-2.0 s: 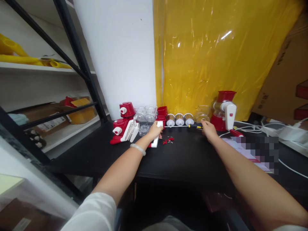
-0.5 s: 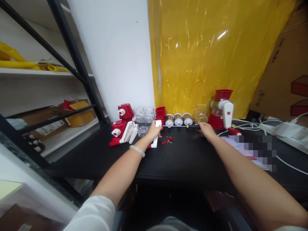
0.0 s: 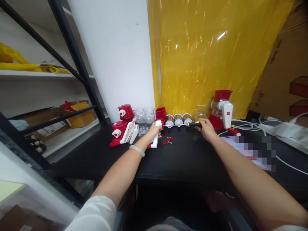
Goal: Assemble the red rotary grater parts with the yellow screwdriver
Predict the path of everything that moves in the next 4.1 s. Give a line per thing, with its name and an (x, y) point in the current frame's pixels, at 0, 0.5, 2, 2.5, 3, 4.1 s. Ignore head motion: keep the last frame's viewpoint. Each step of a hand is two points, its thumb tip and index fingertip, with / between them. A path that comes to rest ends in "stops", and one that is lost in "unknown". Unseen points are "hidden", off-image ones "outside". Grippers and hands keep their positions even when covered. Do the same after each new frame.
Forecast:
right hand: (198, 117)/(200, 120) (200, 122)/(200, 129) (199, 118)/(199, 123) (203, 115)/(202, 120) (198, 116)/(200, 119) (199, 115)/(200, 122)

